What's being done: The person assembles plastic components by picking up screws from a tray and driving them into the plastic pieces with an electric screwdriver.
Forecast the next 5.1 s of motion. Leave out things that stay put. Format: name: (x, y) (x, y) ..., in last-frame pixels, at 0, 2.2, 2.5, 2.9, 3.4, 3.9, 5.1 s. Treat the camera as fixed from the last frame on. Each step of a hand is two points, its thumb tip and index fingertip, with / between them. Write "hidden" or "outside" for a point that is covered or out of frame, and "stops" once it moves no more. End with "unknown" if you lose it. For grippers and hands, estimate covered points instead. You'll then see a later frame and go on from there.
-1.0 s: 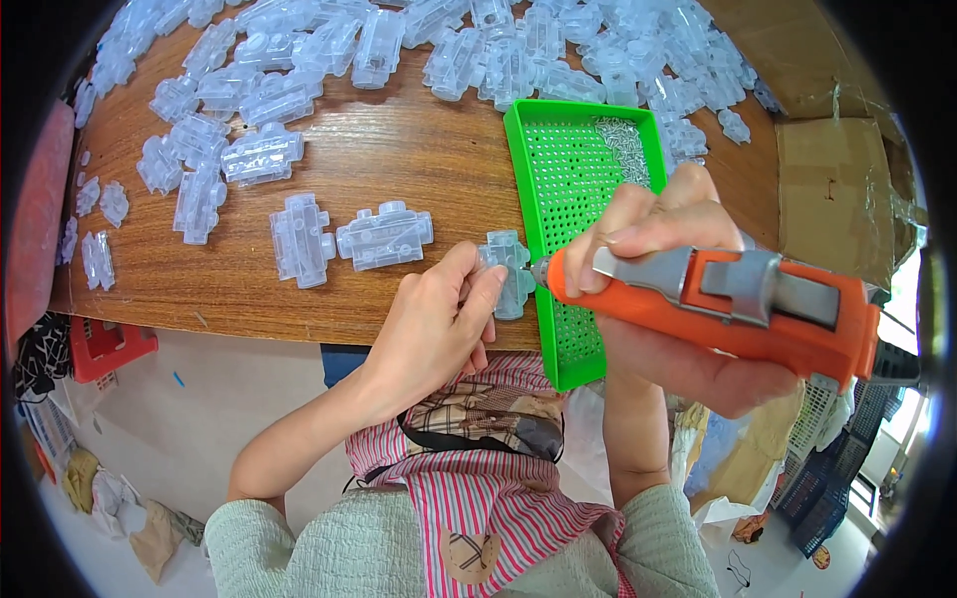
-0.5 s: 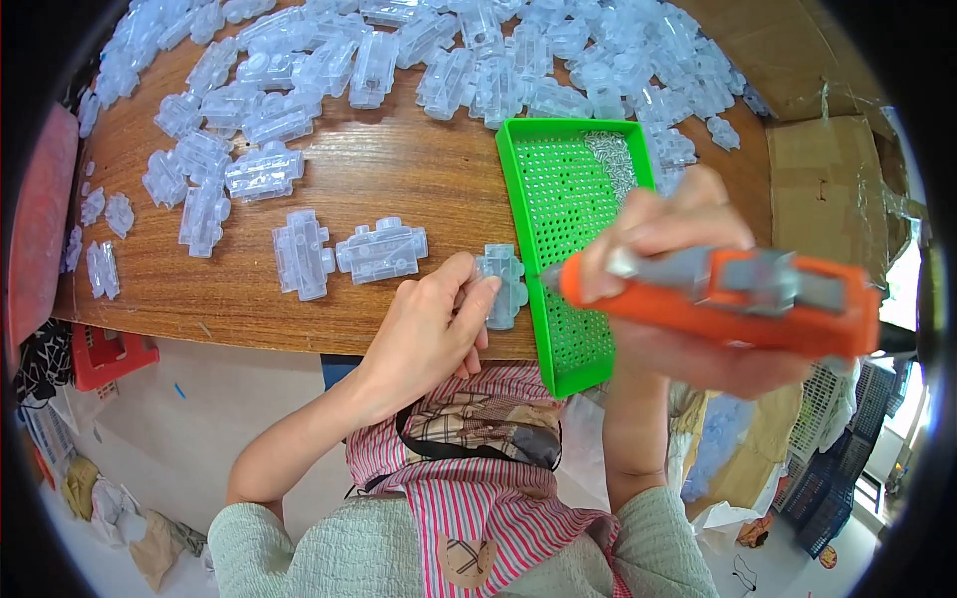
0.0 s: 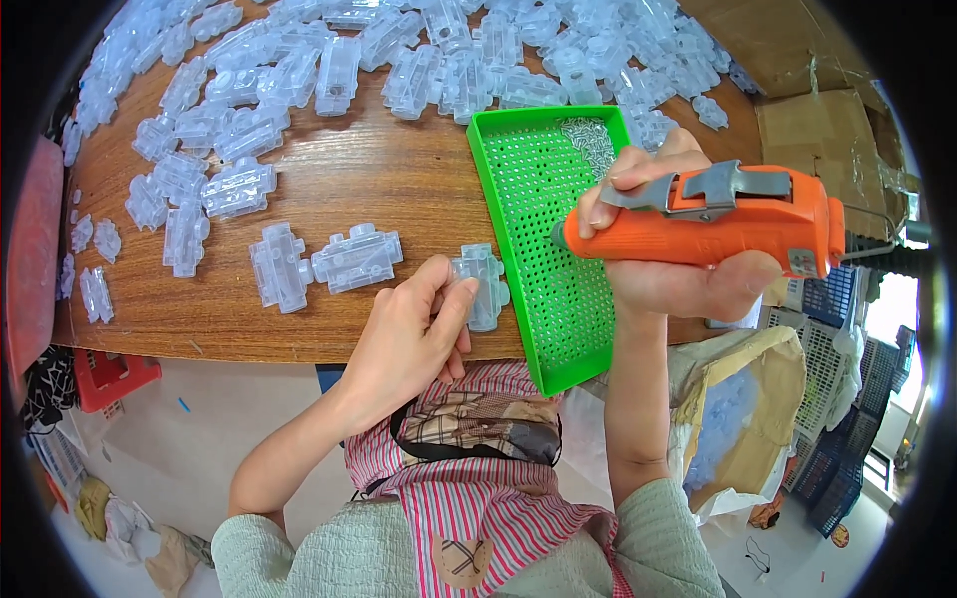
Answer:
orange electric screwdriver: (703, 224) (693, 267) (690, 283) (688, 352) (630, 345) (746, 301) (702, 272)
clear plastic housing: (480, 287) (474, 277) (471, 277) (474, 275) (475, 268) (391, 234) (391, 234)
clear plastic housing: (239, 188) (239, 188) (239, 188) (239, 188) (239, 188) (239, 188) (481, 307)
left hand: (471, 287)/(455, 315) (467, 284)/(462, 316) (463, 283)/(462, 316) (468, 282)/(468, 312) (474, 278)/(474, 305) (325, 214)/(293, 234) (448, 321)/(434, 323)
right hand: (796, 279)/(622, 161) (769, 306)/(627, 196) (785, 347)/(614, 212) (752, 483)/(602, 300) (600, 404)/(536, 292) (824, 396)/(696, 241) (788, 323)/(639, 209)

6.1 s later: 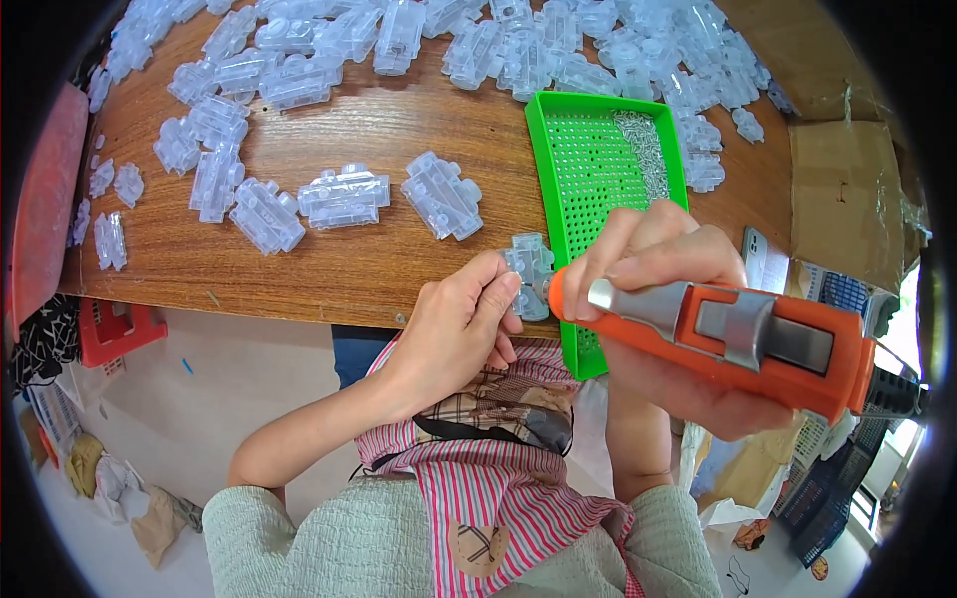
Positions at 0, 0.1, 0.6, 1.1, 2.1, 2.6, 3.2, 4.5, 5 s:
orange electric screwdriver: (715, 332) (699, 333) (776, 322) (755, 276) (742, 279) (733, 286) (743, 310) (720, 345) (749, 332)
left hand: (512, 279)/(507, 302) (511, 278)/(506, 300) (514, 272)/(502, 301) (522, 285)/(499, 313) (526, 286)/(506, 313) (529, 288)/(504, 313) (526, 289)/(508, 320) (537, 291)/(521, 324) (526, 341)/(502, 332)
right hand: (811, 493)/(709, 308) (813, 487)/(700, 299) (840, 444)/(739, 257) (812, 368)/(707, 219) (827, 386)/(643, 180) (703, 310)/(632, 235) (795, 410)/(698, 254) (802, 481)/(689, 305) (795, 437)/(704, 283)

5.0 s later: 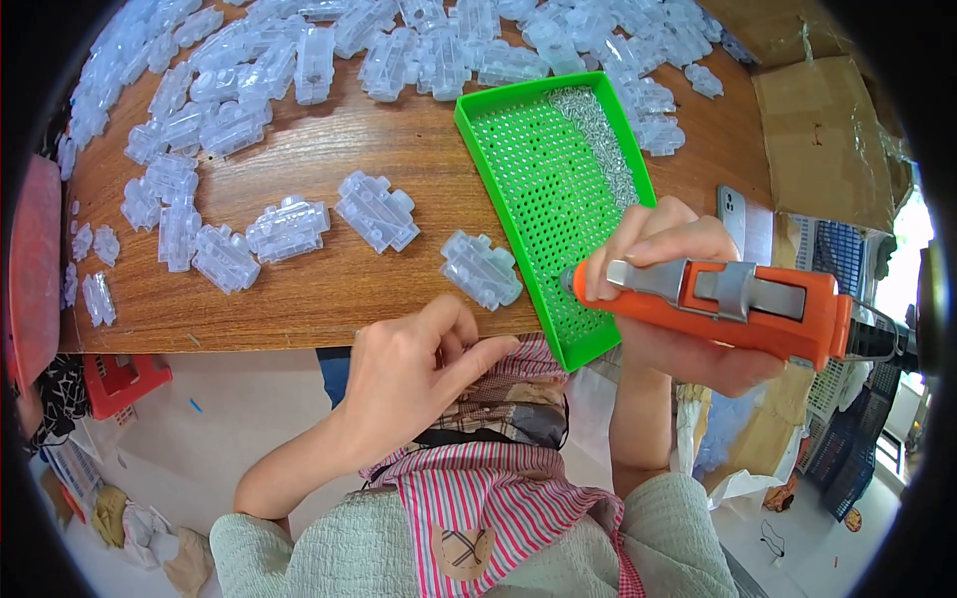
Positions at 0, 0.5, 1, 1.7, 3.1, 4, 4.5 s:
orange electric screwdriver: (712, 302) (707, 310) (682, 312) (772, 290) (703, 289) (640, 369) (744, 331)
clear plastic housing: (480, 269) (481, 281) (483, 279) (401, 241) (352, 232) stops
clear plastic housing: (389, 63) (389, 63) (389, 63) (389, 63) (492, 298) (495, 291) (504, 299)
left hand: (487, 342)/(464, 335) (461, 315)/(475, 295) (467, 312)/(476, 294) (404, 291)/(401, 266) (470, 300)/(456, 302) (482, 294)/(469, 303) (486, 290)/(462, 284)
right hand: (787, 414)/(647, 255) (779, 416)/(640, 258) (745, 457)/(595, 257) (858, 408)/(714, 217) (769, 392)/(630, 242) (567, 444)/(532, 370) (768, 437)/(622, 292)

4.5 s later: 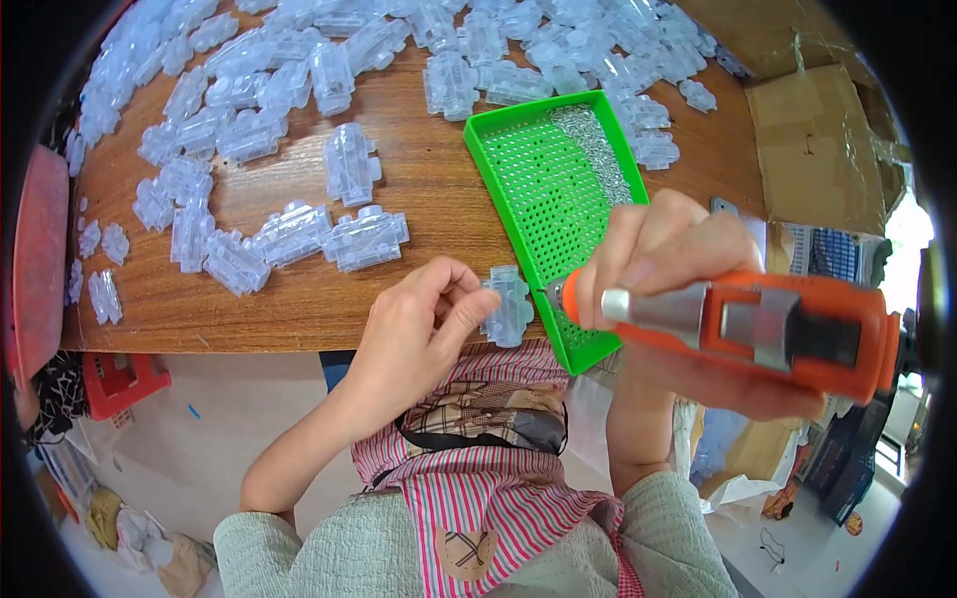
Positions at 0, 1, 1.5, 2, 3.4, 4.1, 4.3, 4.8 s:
orange electric screwdriver: (730, 321) (726, 341) (647, 287) (720, 287) (723, 328) (658, 302) (744, 305) (717, 290)
clear plastic housing: (507, 305) (505, 305) (505, 303) (490, 291) (495, 290) (496, 286) (490, 279) (503, 300)
left hand: (490, 297)/(466, 291) (497, 307)/(476, 328) (500, 303)/(478, 321) (485, 298)/(476, 321) (491, 298)/(481, 318) (493, 295)/(485, 315) (483, 287)/(480, 307) (472, 337)/(493, 298)
right hand: (758, 418)/(619, 291) (757, 383)/(624, 281) (779, 398)/(610, 274) (809, 364)/(650, 248) (778, 480)/(656, 304) (814, 430)/(669, 272) (822, 423)/(683, 264) (755, 407)/(627, 278)

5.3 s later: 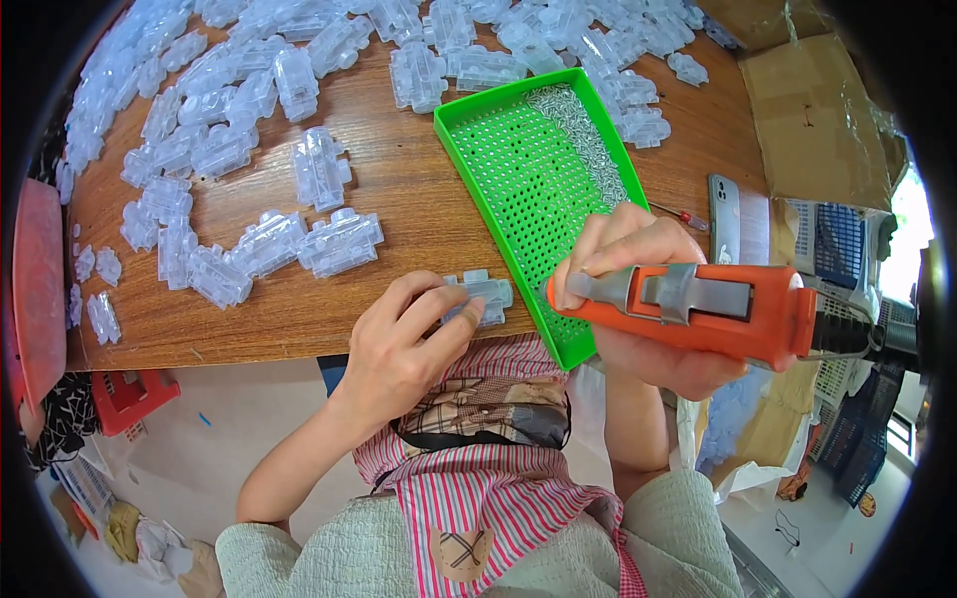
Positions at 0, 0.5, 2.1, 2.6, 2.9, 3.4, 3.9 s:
orange electric screwdriver: (682, 303) (706, 358) hidden hidden hidden hidden hidden
clear plastic housing: (320, 169) (320, 169) (320, 169) (320, 169) (320, 169) (323, 157) (349, 226)
clear plastic housing: (339, 242) (339, 242) (339, 242) (348, 228) (368, 222) (340, 248) (379, 365)
clear plastic housing: (476, 298) (476, 296) (427, 313) (403, 288) (391, 274) (373, 255) (450, 387)
clear plastic housing: (269, 244) (269, 244) (269, 244) (285, 235) (240, 238) (266, 209) (273, 279)
clear plastic housing: (218, 277) (218, 277) hidden hidden hidden (263, 294) (287, 384)
left hand: (457, 329)/(472, 310) (465, 327)/(472, 306) (293, 233)/(239, 201) (313, 239)/(268, 207) (254, 239)/(226, 211) (237, 178)/(309, 197) (234, 243)/(307, 241)
right hand: (747, 410)/(595, 267) (793, 459)/(658, 288) (461, 250)/(518, 148) (358, 268)/(368, 194) (370, 239)/(393, 195) (337, 248)/(358, 174) (385, 395)/(416, 223)

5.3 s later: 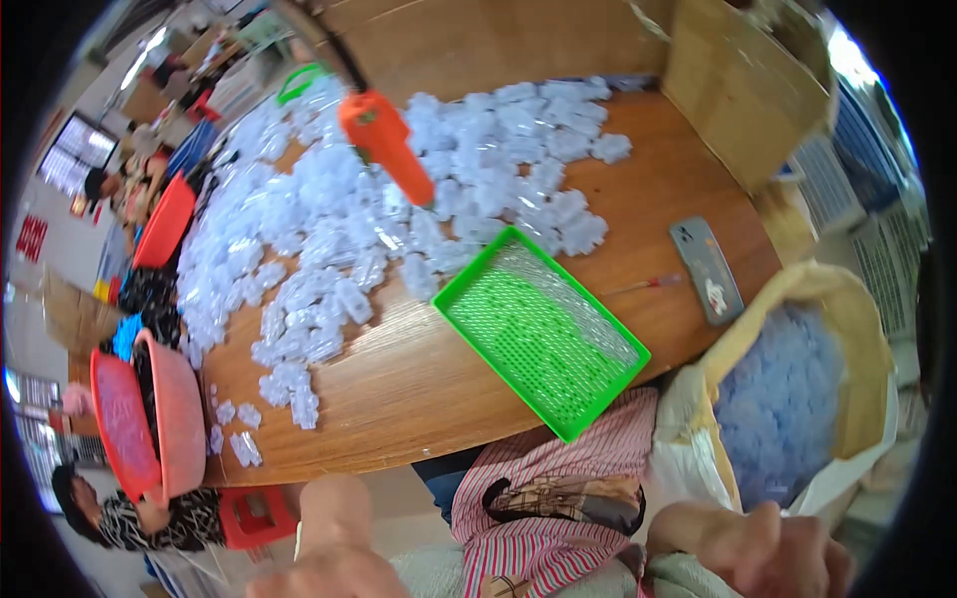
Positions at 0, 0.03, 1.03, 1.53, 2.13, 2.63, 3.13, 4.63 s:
orange electric screwdriver: (386, 147) (386, 147) (320, 242) (387, 263) (418, 285) (417, 294) (420, 314) (419, 263)
clear plastic housing: (353, 300) (353, 300) (366, 304) (430, 377) (431, 358) (424, 357) (420, 359) (403, 359)
right hand: (796, 564)/(817, 562) (788, 536)/(810, 536) (387, 271)/(394, 193) (422, 271)/(427, 241) (438, 297)/(446, 261) (435, 305)/(439, 279) (402, 354)/(380, 308) (439, 270)/(436, 253)

